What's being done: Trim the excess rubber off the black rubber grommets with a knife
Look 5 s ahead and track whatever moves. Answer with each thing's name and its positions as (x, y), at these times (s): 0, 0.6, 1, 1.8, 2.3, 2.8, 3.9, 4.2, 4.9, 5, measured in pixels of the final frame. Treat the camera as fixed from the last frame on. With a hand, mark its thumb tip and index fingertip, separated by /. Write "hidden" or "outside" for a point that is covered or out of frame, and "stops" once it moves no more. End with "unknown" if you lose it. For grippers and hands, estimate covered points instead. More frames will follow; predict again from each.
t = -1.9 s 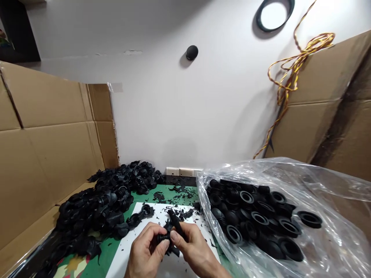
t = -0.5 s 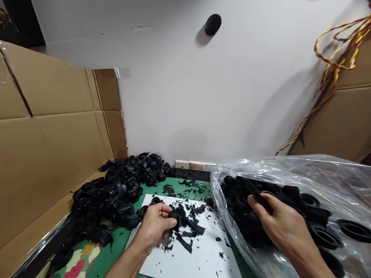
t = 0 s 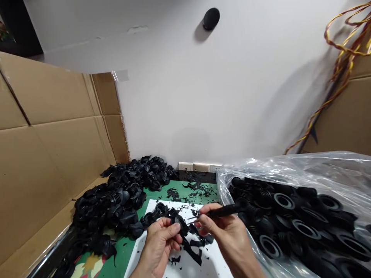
black-handled trimming knife: (217, 213) (212, 220) (227, 207) (201, 225) (198, 227) (209, 212) (203, 225) (200, 230) (205, 231) (220, 209)
black ribbed rubber grommet: (179, 226) (181, 227) (183, 230) (187, 235) (184, 235) (185, 237) (181, 239) (180, 234) outside (169, 264)
left hand: (183, 222)/(172, 224) (185, 225)/(173, 229) (185, 230)/(178, 231) (189, 230)/(184, 231) (188, 240)/(190, 227) (188, 244)/(184, 232) (184, 249)/(187, 229) (188, 240)/(182, 227) (182, 277)/(178, 277) (178, 273)/(176, 265)
right hand: (200, 213)/(201, 211) (192, 222)/(193, 222) (213, 205)/(213, 208) (195, 222)/(196, 235) (190, 228)/(189, 234) (206, 209)/(207, 218) (188, 226)/(185, 227) (192, 229)/(187, 222) (205, 219)/(202, 231) (211, 208)/(207, 215)

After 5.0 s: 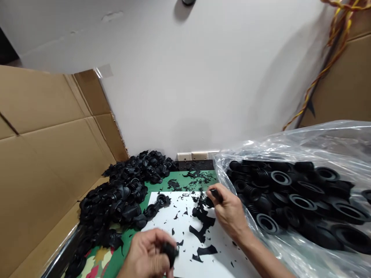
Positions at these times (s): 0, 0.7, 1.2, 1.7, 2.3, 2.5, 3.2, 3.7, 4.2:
black-handled trimming knife: (216, 195) (196, 225) (211, 207) (199, 222) (194, 234) (201, 224) (207, 206) (205, 206) (195, 238)
black ribbed rubber grommet: (169, 253) (176, 231) (160, 212) (178, 225) (157, 211) (165, 219) (171, 225) (173, 225) (174, 224)
left hand: (177, 261)/(175, 253) (180, 236)/(178, 220) (155, 210)/(156, 206) (177, 224)/(178, 215) (154, 203)/(153, 204) (162, 213)/(166, 213) (168, 216)/(173, 214) (168, 215)/(174, 215) (171, 217)/(175, 215)
right hand: (208, 196)/(204, 203) (184, 225)/(182, 224) (200, 205)/(205, 218) (190, 217)/(187, 221) (193, 230)/(193, 234) (193, 219)/(201, 232) (201, 205)/(199, 211) (199, 206)/(198, 213) (190, 233)/(178, 233)

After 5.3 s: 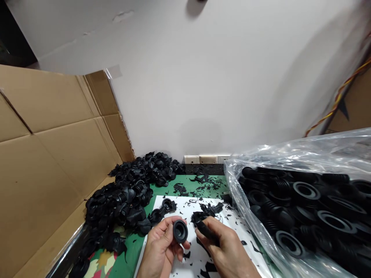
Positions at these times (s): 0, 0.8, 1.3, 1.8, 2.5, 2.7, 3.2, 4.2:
black-handled trimming knife: (208, 233) (209, 219) (223, 232) (220, 234) (218, 246) (215, 261) (224, 230) (230, 214)
black ribbed rubber grommet: (180, 231) (178, 229) (183, 229) (188, 230) (188, 230) (189, 232) stops
left hand: (177, 221)/(181, 220) (177, 222)/(177, 217) (181, 223)/(179, 218) (185, 223)/(183, 220) (185, 224)/(183, 222) (186, 227)/(187, 224) stops
right hand: (199, 227)/(206, 241) (203, 221)/(197, 219) (200, 230)/(199, 227) (198, 233)/(198, 230) (198, 238)/(195, 238) (197, 242)/(189, 243) (202, 229)/(201, 232) (211, 211)/(210, 220)

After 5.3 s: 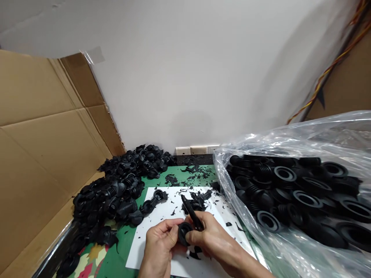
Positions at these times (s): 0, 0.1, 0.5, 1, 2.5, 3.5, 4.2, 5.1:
black-handled trimming knife: (192, 214) (193, 213) (191, 216) (190, 222) (205, 205) (196, 221) (188, 228) (189, 225)
black ribbed rubber grommet: (185, 233) (184, 233) (187, 235) (178, 227) (172, 222) (175, 223) (181, 224) (182, 228)
left hand: (181, 223)/(183, 222) (181, 221)/(183, 221) (185, 223)/(184, 224) (176, 218)/(176, 217) (172, 218)/(169, 215) (172, 215)/(170, 212) (184, 224)/(179, 217) (185, 221)/(181, 220)
right hand: (190, 237)/(187, 231) (189, 236)/(185, 231) (190, 239)/(187, 238) (184, 224)/(190, 236) (197, 209)/(195, 208) (185, 219)/(187, 231) (193, 232)/(190, 235) (190, 227)/(191, 234)

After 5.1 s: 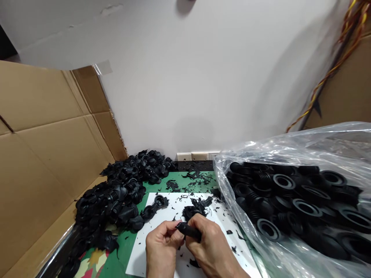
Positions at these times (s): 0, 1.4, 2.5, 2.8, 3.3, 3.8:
black-handled trimming knife: (190, 231) (205, 211) (196, 214) stops
black ribbed rubber grommet: (183, 234) (174, 222) (182, 223) (183, 224) (182, 225) (188, 225)
left hand: (186, 227)/(182, 226) (173, 224)/(174, 210) (175, 220)/(176, 222) (170, 224)/(183, 226) (174, 222)/(179, 232) (177, 222)/(184, 233)
right hand: (191, 234)/(192, 240) (190, 213)/(191, 221) (181, 217)/(187, 232) (182, 216)/(188, 231) (182, 218)/(191, 230) (183, 219)/(192, 229)

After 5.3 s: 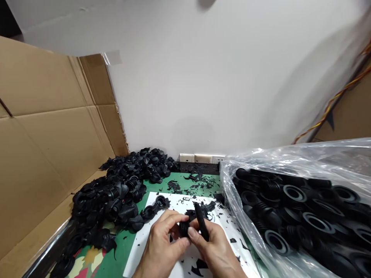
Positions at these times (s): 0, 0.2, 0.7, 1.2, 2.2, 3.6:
black-handled trimming knife: (201, 222) (205, 223) (221, 211) (225, 219) (215, 236) (216, 234)
black ribbed rubber grommet: (184, 229) (185, 231) (180, 229) (181, 230) (182, 235) (184, 237)
left hand: (185, 240)/(190, 221) (187, 240)/(188, 226) (184, 231)/(185, 227) (184, 231)/(186, 229) (189, 237)/(190, 237) (194, 240)/(196, 240)
right hand: (187, 224)/(189, 234) (188, 226)/(193, 238) (204, 212)/(198, 216) (204, 218)/(204, 221) (197, 227)/(197, 232) (199, 225)/(198, 231)

